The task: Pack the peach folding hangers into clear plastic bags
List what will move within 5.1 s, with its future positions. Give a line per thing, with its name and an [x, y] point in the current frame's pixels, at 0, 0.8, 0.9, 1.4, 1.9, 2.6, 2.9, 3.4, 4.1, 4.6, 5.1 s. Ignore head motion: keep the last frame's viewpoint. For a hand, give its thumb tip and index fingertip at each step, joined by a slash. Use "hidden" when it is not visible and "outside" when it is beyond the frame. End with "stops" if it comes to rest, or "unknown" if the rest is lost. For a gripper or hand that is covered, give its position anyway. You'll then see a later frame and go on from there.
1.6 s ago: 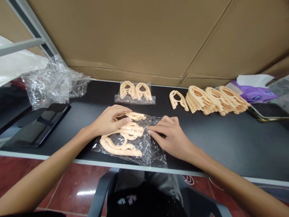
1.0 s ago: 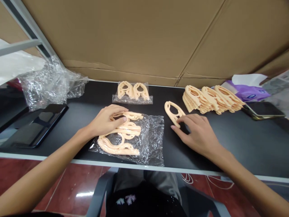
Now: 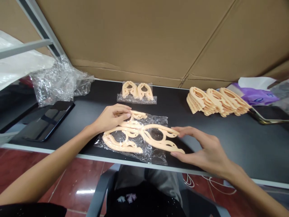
clear plastic bag of peach hangers: [131, 137] [131, 136] [130, 135] [138, 140] [165, 130] [159, 127] [160, 126] [176, 115] [167, 92] stops
peach folding hanger: [162, 137] [131, 127] [130, 126] hidden hidden hidden hidden hidden hidden hidden hidden
left hand: [131, 115]/[132, 116] [130, 118]/[131, 115] [130, 118]/[130, 116] [140, 121]/[143, 120] [165, 162]/[159, 133] [141, 137]/[131, 142] [143, 139]/[145, 141] [163, 132]/[158, 122] [158, 102]/[156, 99] [81, 92]/[75, 85] [77, 88]/[75, 87]
right hand: [173, 149]/[181, 140] [143, 137]/[146, 119] [141, 136]/[142, 118] [175, 134]/[163, 128] [194, 147]/[189, 146] [180, 136]/[187, 140] [185, 140]/[175, 137] [190, 137]/[190, 127] [172, 105]/[176, 98] [161, 118]/[159, 111] [160, 120]/[158, 115]

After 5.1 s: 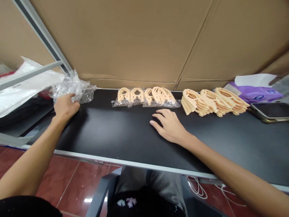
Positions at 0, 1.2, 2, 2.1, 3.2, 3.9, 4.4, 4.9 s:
clear plastic bag: [71, 90] [164, 134] [167, 131] [166, 131] [165, 130] [150, 130] stops
left hand: [81, 97]/[80, 96] [131, 129]/[137, 126] [142, 114]/[142, 116] [142, 114]/[142, 116] [134, 114]/[136, 111] [139, 116]/[141, 114] stops
right hand: [152, 122]/[152, 117] [186, 136]/[180, 130] [160, 158]/[158, 152] [149, 158]/[146, 152] [141, 165]/[139, 164] [199, 107]/[198, 110] [196, 106]/[197, 109] [195, 108]/[202, 106]

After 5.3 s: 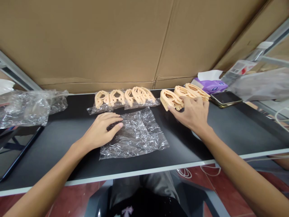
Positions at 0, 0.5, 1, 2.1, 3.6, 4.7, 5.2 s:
clear plastic bag: [135, 134] [134, 134] [134, 136] [135, 136] [136, 136] [133, 138] [132, 140]
peach folding hanger: [171, 98] [180, 105] [160, 127] [125, 125] [126, 125] [125, 126] [125, 128]
peach folding hanger: hidden hidden [171, 99] [167, 99] [175, 101] [137, 144] [135, 148]
left hand: [123, 125]/[124, 121] [123, 125]/[123, 118] [123, 126]/[124, 116] [126, 129]/[126, 119] [126, 129]/[126, 119] [126, 131]/[126, 118] [126, 132]/[126, 119]
right hand: [171, 107]/[180, 100] [187, 110]/[196, 101] [173, 134]/[174, 119] [163, 110]/[166, 107] [179, 105]/[185, 101] [153, 148]/[145, 130] [150, 140]/[149, 141]

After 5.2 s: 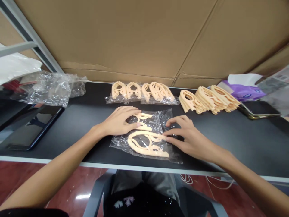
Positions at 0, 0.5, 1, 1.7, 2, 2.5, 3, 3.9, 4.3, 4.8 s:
peach folding hanger: [147, 143] [138, 142] [131, 142] stops
peach folding hanger: [190, 99] [190, 99] [190, 99] [191, 100] [191, 100] [196, 102] [189, 128] [154, 122] [146, 122] [144, 123]
left hand: [141, 125]/[140, 113] [141, 125]/[140, 113] [140, 125]/[140, 113] [140, 125]/[140, 113] [140, 125]/[140, 113] [140, 125]/[140, 113] [138, 119]/[140, 111] [138, 114]/[140, 111] [139, 118]/[141, 113] [139, 117]/[141, 113]
right hand: [166, 138]/[163, 139] [157, 135]/[156, 134] [158, 128]/[162, 129] [191, 111]/[198, 110] [188, 113]/[199, 110] [203, 111]/[202, 106] [205, 139]/[200, 126] [170, 131]/[170, 120] [161, 131]/[162, 124] [161, 132]/[157, 131]

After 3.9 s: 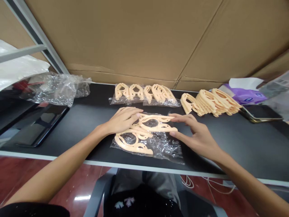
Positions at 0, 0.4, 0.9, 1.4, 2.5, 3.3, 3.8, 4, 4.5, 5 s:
clear plastic bag: [148, 137] [148, 137] [148, 137] [149, 138] [150, 137] [147, 132] [144, 131] stops
peach folding hanger: [157, 123] [149, 122] [147, 124] [142, 126] [140, 125] [139, 120] stops
peach folding hanger: [191, 102] [191, 102] [191, 102] [191, 102] [191, 102] [191, 102] [191, 102] [190, 102] [194, 123] [192, 127]
left hand: [140, 115]/[142, 112] [141, 119]/[143, 114] [141, 118]/[143, 114] [140, 119]/[143, 114] [140, 115]/[144, 113] [143, 127]/[141, 109] stops
right hand: [172, 132]/[172, 121] [163, 132]/[164, 125] [163, 133]/[159, 132] [173, 130]/[174, 125] [158, 133]/[159, 129] [174, 117]/[176, 119] [190, 111]/[191, 113] [190, 109]/[189, 113] [203, 141]/[204, 142] [198, 134]/[199, 127]

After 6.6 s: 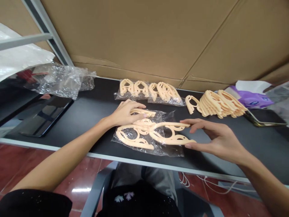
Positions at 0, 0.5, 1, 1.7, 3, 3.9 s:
clear plastic bag: [148, 132] [148, 133] [148, 135] [149, 136] [142, 134] [141, 137]
peach folding hanger: [170, 133] [163, 135] [151, 139] [148, 139] [133, 136] [133, 136]
peach folding hanger: [193, 104] [193, 104] [193, 104] [193, 104] [200, 124] [160, 130]
right hand: [185, 144]/[191, 136] [178, 145]/[185, 137] [174, 134]/[170, 130] [164, 137]/[164, 137] [200, 132]/[204, 123] [169, 141]/[171, 130]

